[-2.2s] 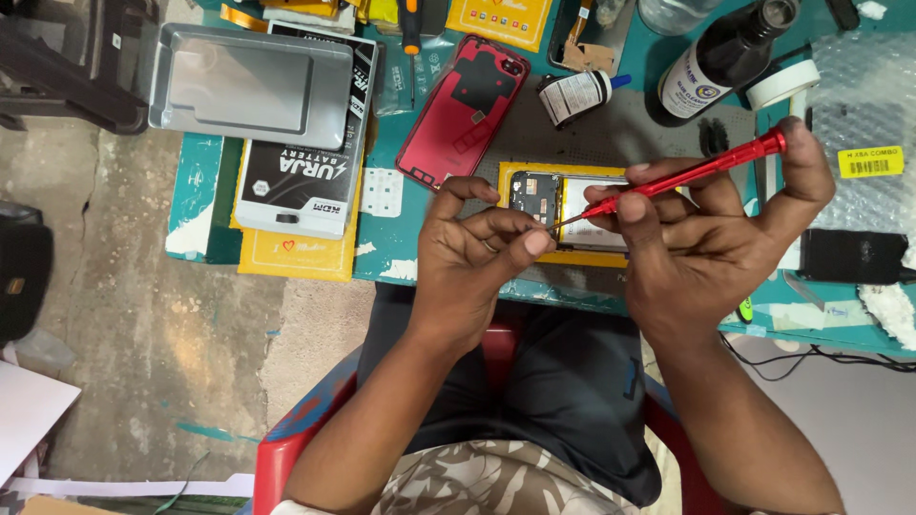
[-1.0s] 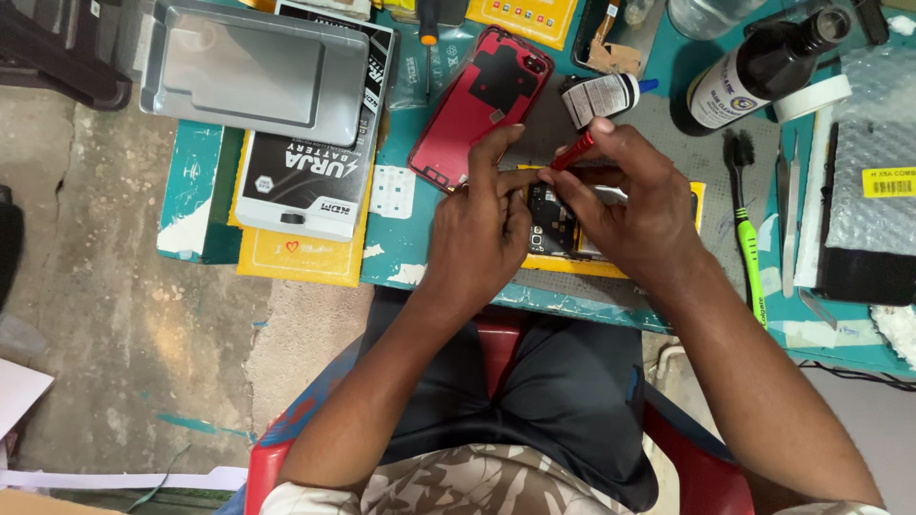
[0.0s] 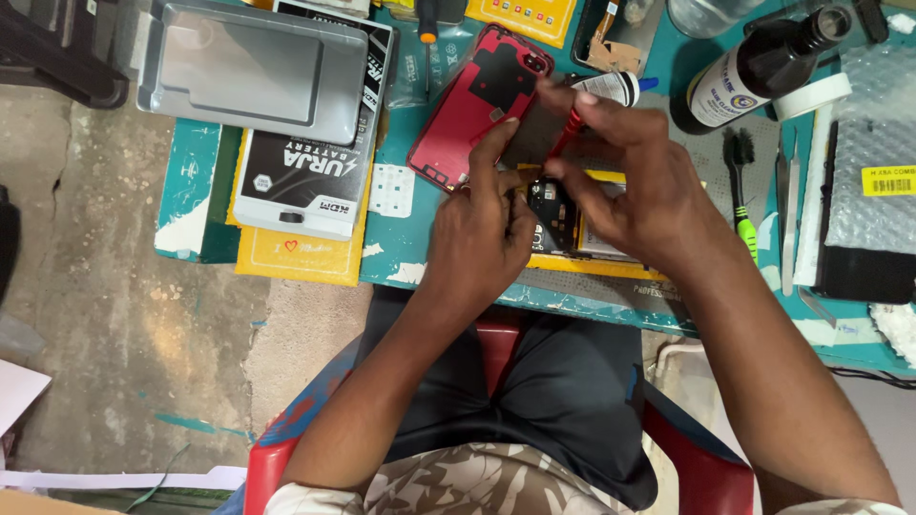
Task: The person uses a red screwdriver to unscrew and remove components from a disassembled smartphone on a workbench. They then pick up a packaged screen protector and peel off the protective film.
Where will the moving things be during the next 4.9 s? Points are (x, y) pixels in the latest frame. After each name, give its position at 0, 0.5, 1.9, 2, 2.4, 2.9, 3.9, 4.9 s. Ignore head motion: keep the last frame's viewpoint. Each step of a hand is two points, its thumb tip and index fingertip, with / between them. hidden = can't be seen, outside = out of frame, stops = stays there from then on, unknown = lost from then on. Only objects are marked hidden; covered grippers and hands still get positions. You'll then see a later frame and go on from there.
red precision screwdriver: (567, 133) (551, 135) (546, 147) (537, 155) (685, 141) (637, 152) (651, 167) (592, 185)
left hand: (519, 203)/(501, 119) (605, 301)/(580, 222) (629, 321)/(599, 213) (633, 320)/(599, 208) (530, 275)/(516, 231) (518, 270)/(509, 237) (517, 271)/(518, 232) (521, 271)/(523, 232)
right hand: (555, 167)/(591, 109) (537, 163)/(574, 108) (531, 169)/(549, 114) (525, 169)/(544, 120) (631, 152)/(746, 124) (599, 166)/(685, 130) (609, 188)/(700, 152) (580, 204)/(618, 149)

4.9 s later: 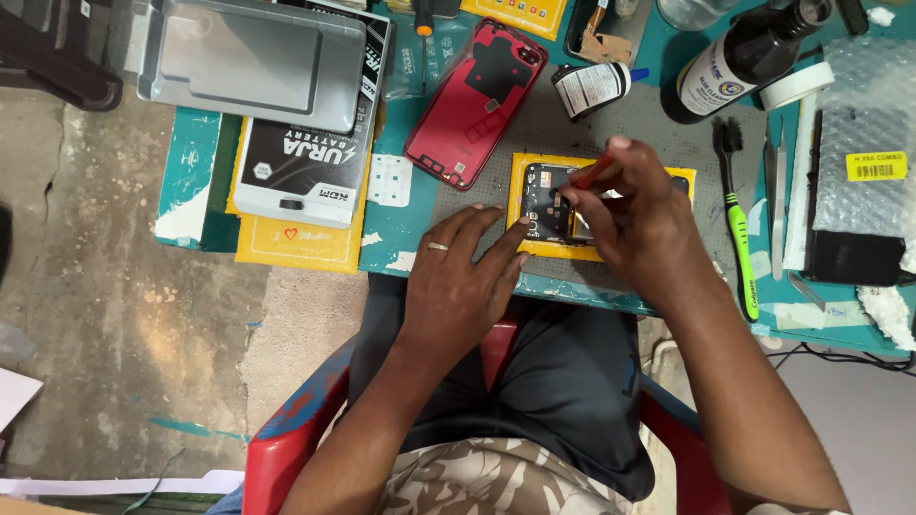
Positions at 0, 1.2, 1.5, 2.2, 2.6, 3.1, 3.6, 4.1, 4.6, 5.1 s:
red precision screwdriver: (590, 173) (625, 206) (580, 220) (637, 187) (579, 170) (551, 180) (545, 182) (535, 184) (565, 192) (734, 189)
left hand: (521, 260)/(523, 221) (520, 258)/(523, 219) (520, 257)/(520, 218) (519, 259)/(511, 222) (520, 258)/(513, 221) (519, 258)/(511, 224) (519, 256)/(509, 231) (520, 257)/(508, 232) (519, 257)/(512, 221) (509, 76)/(512, 72)
right hand: (577, 194)/(615, 137) (592, 220)/(670, 185) (572, 235)/(600, 198) (581, 209)/(669, 158) (546, 204)/(622, 137) (540, 209)/(578, 147) (532, 211)/(558, 154) (526, 207)/(548, 151) (535, 210)/(582, 173) (669, 202)/(830, 208)

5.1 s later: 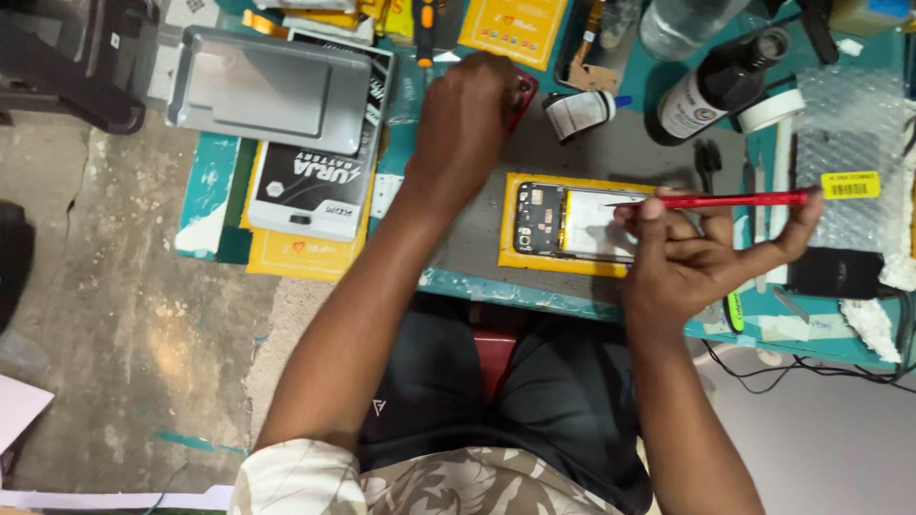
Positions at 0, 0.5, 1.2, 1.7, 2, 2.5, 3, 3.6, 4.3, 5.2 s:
red precision screwdriver: (716, 200) (686, 203) (690, 202) (631, 334) (635, 347) (621, 352) (654, 215) (559, 225) (549, 229) (550, 224)
left hand: (505, 97)/(508, 93) (510, 88)/(513, 93) (553, 114)/(521, 117) (521, 360)/(489, 327) (535, 373)/(508, 340) (548, 377)/(527, 339) (552, 252)/(512, 209) (523, 264)/(502, 221) (516, 261)/(497, 219) (532, 269)/(511, 174)
right hand: (656, 213)/(805, 217) (628, 213)/(771, 210) (631, 209)/(777, 204) (573, 345)/(717, 316) (579, 360)/(720, 335) (584, 369)/(685, 328) (589, 246)/(725, 181) (550, 250)/(580, 199) (543, 254)/(569, 205) (537, 255)/(566, 209)

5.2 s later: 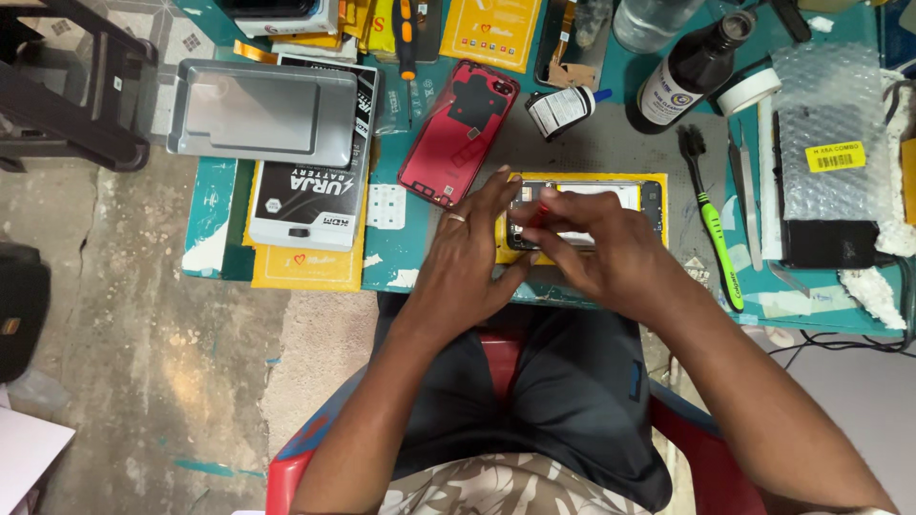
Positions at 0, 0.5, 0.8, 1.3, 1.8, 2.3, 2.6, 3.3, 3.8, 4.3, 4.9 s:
red precision screwdriver: (541, 212) (527, 217) (526, 227) (536, 216) (640, 152) (641, 158) (641, 159) (647, 161) (719, 190) (647, 320) (650, 332)
left hand: (529, 260)/(501, 167) (523, 258)/(497, 158) (526, 261)/(497, 159) (530, 257)/(508, 184) (466, 206)/(384, 144) (457, 200)/(453, 185) (454, 194)/(451, 199) (474, 152)/(471, 140) (497, 256)/(458, 241) (550, 363)/(515, 337) (553, 374)/(520, 345)
right hand: (532, 244)/(555, 196) (530, 244)/(537, 194) (527, 249)/(534, 202) (542, 233)/(554, 185) (642, 166)/(670, 129) (645, 168)/(661, 158) (645, 168)/(661, 155) (652, 172)/(657, 163) (723, 207)/(708, 174) (626, 333)/(723, 283) (622, 349)/(725, 296)

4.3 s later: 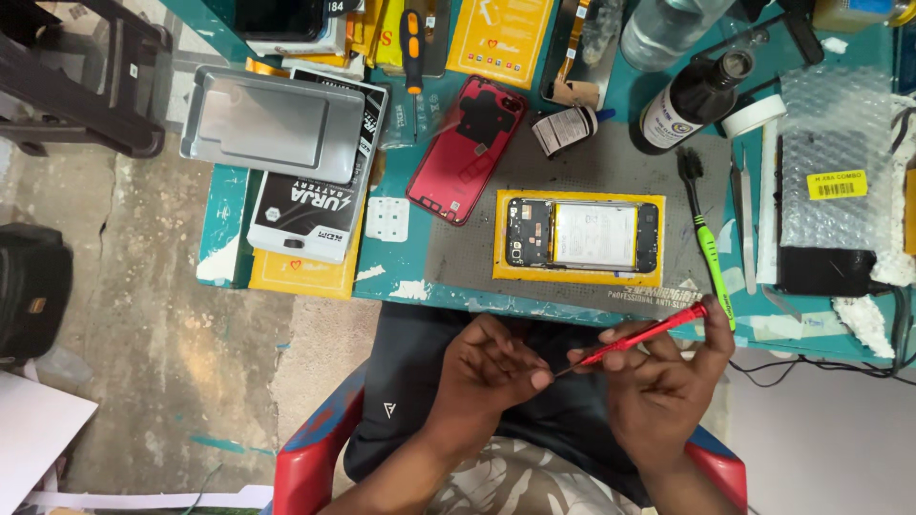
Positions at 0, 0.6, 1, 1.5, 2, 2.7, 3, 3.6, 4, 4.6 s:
red precision screwdriver: (637, 338) (637, 351) (630, 359) (565, 278) (522, 236) (523, 243) (524, 244) (508, 220) (517, 242) (507, 243)
left hand: (541, 377)/(508, 350) (544, 387)/(512, 359) (545, 383)/(513, 359) (521, 306)/(486, 275) (500, 280)/(472, 237) (500, 280)/(453, 224) (502, 283)/(444, 225) (578, 341)/(559, 288) (595, 355)/(579, 283) (593, 349)/(588, 290)
right hand: (615, 350)/(713, 304) (611, 366)/(712, 319) (596, 366)/(687, 335) (556, 313)/(609, 259) (525, 258)/(529, 209) (522, 264)/(532, 221) (526, 264)/(536, 224) (509, 255)/(511, 215) (501, 261)/(505, 230) (509, 265)/(507, 234)

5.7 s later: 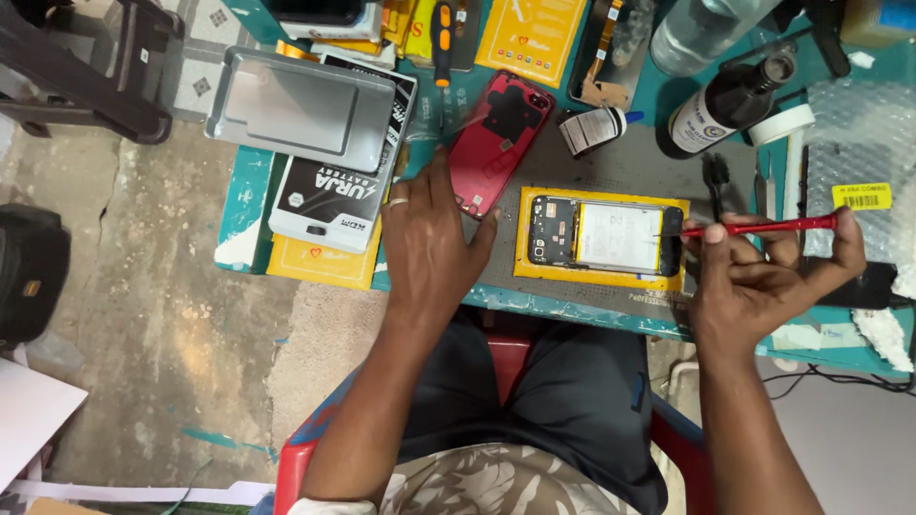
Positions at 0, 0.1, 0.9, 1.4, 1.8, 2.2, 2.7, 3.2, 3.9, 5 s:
red precision screwdriver: (759, 227) (759, 229) (748, 231) (749, 233) (666, 202) (657, 169) stops
red phone back cover: (495, 143) (495, 144) (519, 152) (467, 118) (468, 134) stops
disassembled smartphone with exposed battery: (605, 236) (605, 236) (605, 236) (605, 236) (605, 236) (605, 236) (611, 236) (609, 228) (834, 125) (623, 193)
left hand: (495, 219)/(443, 151) (490, 216)/(442, 146) (456, 206)/(461, 183) (450, 185)/(423, 155) (461, 201)/(434, 154) (528, 287)/(525, 267) (548, 297)/(541, 274) (550, 294)/(538, 269) (553, 290)/(553, 237) (615, 179)/(598, 132)
right hand: (716, 254)/(821, 237) (716, 248)/(825, 235) (715, 243)/(823, 235) (716, 245)/(827, 239) (686, 216)/(701, 201) (635, 242)/(636, 216) (628, 281)/(630, 236) (633, 269)/(633, 226) (858, 222)/(848, 153) (631, 233)/(648, 206)

